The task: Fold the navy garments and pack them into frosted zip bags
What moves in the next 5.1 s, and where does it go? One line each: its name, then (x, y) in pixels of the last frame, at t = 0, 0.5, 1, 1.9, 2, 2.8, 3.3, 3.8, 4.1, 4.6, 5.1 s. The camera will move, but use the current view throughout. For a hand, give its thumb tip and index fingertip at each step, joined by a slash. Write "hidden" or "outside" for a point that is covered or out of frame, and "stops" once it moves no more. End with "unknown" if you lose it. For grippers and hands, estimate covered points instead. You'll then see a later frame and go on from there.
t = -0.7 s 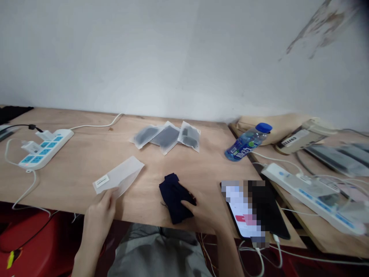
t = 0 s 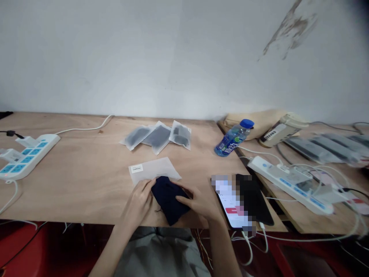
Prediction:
navy garment: (170, 199) (170, 187) (168, 183) (156, 175) (157, 175) (156, 168) (157, 172) (160, 174) stops
left hand: (147, 192)/(158, 178) (156, 198)/(164, 176) (156, 196)/(161, 174) (148, 186)/(152, 171) (146, 185)/(151, 172) (142, 185)/(143, 190) (135, 186)/(135, 193) (151, 178)/(153, 165) (156, 178)/(159, 164) (156, 178)/(159, 164) (139, 173)/(140, 162)
right hand: (177, 197)/(171, 182) (178, 182)/(182, 179) (173, 184)/(174, 180) (162, 188)/(153, 176) (164, 194)/(155, 182) (147, 192)/(146, 192) (168, 185)/(164, 184) (171, 179)/(164, 168) (164, 179)/(159, 167) (168, 175)/(168, 166) (173, 170)/(173, 169)

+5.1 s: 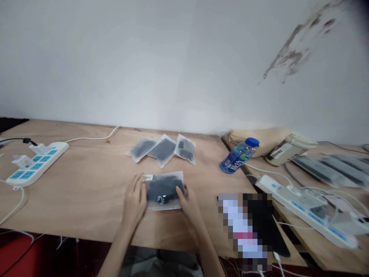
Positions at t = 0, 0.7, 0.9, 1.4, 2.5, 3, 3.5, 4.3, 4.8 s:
frosted zip bag: (163, 190) (160, 153) (159, 146) stops
navy garment: (164, 189) (160, 153) (160, 146) stops
frosted zip bag: (163, 150) (163, 150) (163, 150) (163, 150) (163, 150) (163, 150) (163, 150) (163, 150) (168, 160)
left hand: (143, 187)/(145, 175) (133, 189)/(133, 178) (136, 188)/(138, 180) (168, 166)/(169, 172) (162, 165)/(162, 174) (163, 165)/(161, 174) (163, 165)/(161, 174) (161, 166)/(159, 169) (166, 167)/(166, 173)

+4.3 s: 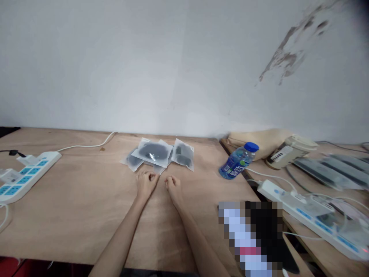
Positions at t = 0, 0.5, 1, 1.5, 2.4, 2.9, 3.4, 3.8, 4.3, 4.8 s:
frosted zip bag: (159, 168) (161, 169) (160, 198) (152, 214) (151, 221) (114, 209) (96, 203) (90, 204) (86, 213) (86, 213)
navy garment: hidden hidden (158, 193) (151, 207) (149, 215) (167, 217) (173, 213) stops
left hand: (158, 173)/(156, 177) (162, 175)/(163, 181) (155, 218)/(155, 226) (144, 243)/(137, 261) (133, 212)/(134, 217) (93, 203)/(93, 203) (90, 201)/(88, 192) (101, 212)/(99, 198) (156, 223)/(159, 225) (128, 214)/(124, 218)
right hand: (168, 177)/(166, 182) (167, 173)/(165, 179) (167, 205)/(168, 216) (182, 193)/(180, 192) (161, 215)/(162, 222) (177, 212)/(183, 220) (185, 216)/(184, 213) (178, 221)/(180, 217) (172, 224)/(171, 218) (212, 222)/(215, 229)

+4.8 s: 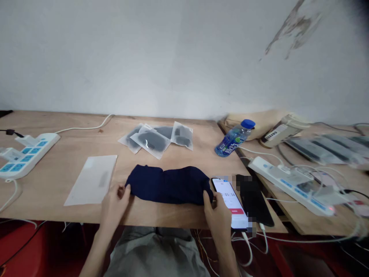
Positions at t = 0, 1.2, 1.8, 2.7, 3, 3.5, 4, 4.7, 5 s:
navy garment: (168, 185) hidden (164, 197) (160, 197) (160, 206) stops
frosted zip bag: (182, 135) (182, 135) (182, 135) (182, 135) (183, 133) (175, 130) (156, 174) (164, 174) (162, 167)
black garment: (182, 137) (182, 137) (182, 137) (182, 137) (183, 134) (175, 132) (156, 175) (163, 174) (159, 165)
left hand: (129, 186)/(126, 190) (125, 146)/(124, 145) (130, 197)/(134, 193) (151, 163)/(153, 162) (154, 168)/(156, 168) (149, 165)/(152, 162) (143, 169)/(139, 160) (141, 161)/(143, 161) (132, 163)/(135, 161)
right hand: (205, 190)/(207, 196) (203, 145)/(203, 143) (203, 203)/(195, 199) (180, 160)/(179, 159) (174, 142)/(173, 140) (190, 126)/(187, 129) (180, 173)/(178, 174) (192, 166)/(191, 166) (193, 165)/(190, 164)

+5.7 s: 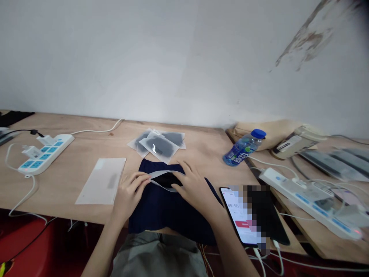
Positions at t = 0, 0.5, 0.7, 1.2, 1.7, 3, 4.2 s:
frosted zip bag: (163, 181) (160, 182) (157, 199) (121, 174) hidden (100, 177) (100, 177)
black garment: (166, 180) (164, 182) (161, 194) (172, 180) (170, 186) (173, 185) (160, 204)
left hand: (147, 181)/(151, 177) (124, 165)/(135, 165) (148, 174)/(149, 183) (114, 162)/(112, 168) unknown
right hand: (175, 182)/(171, 173) (181, 174)/(169, 171) (175, 183)/(162, 179) (189, 184)/(180, 177) (175, 197)/(176, 185) (183, 181)/(182, 180) (163, 185)/(165, 187)

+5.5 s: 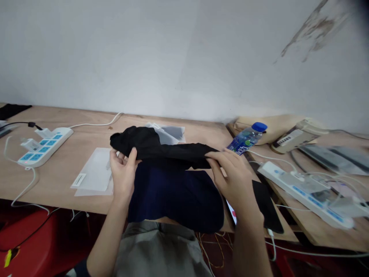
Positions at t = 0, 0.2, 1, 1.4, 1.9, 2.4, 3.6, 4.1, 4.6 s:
frosted zip bag: (164, 135) (164, 135) (164, 135) (164, 135) (164, 135) (164, 135) (167, 129) (167, 167) (157, 168)
navy garment: (164, 137) (164, 137) (164, 137) (164, 137) (164, 137) (164, 137) (166, 128) (167, 168) (155, 170)
black garment: (164, 152) (168, 181) (165, 181) (178, 140) (176, 188) (175, 186) stops
left hand: (136, 148)/(126, 146) (135, 186)/(128, 181) (137, 164)/(137, 164) (136, 124)/(135, 122) (136, 206)/(137, 205) (144, 203)/(145, 201) (155, 128)/(156, 133) (155, 164)/(156, 170) (186, 167)/(189, 164)
right hand: (208, 161)/(201, 158) (199, 197)/(194, 194) (196, 166)/(195, 169) (230, 132)/(232, 133) (222, 212)/(221, 213) (201, 193)/(198, 195) (184, 133)/(181, 134) (192, 175)/(190, 171) (190, 168)/(189, 171)

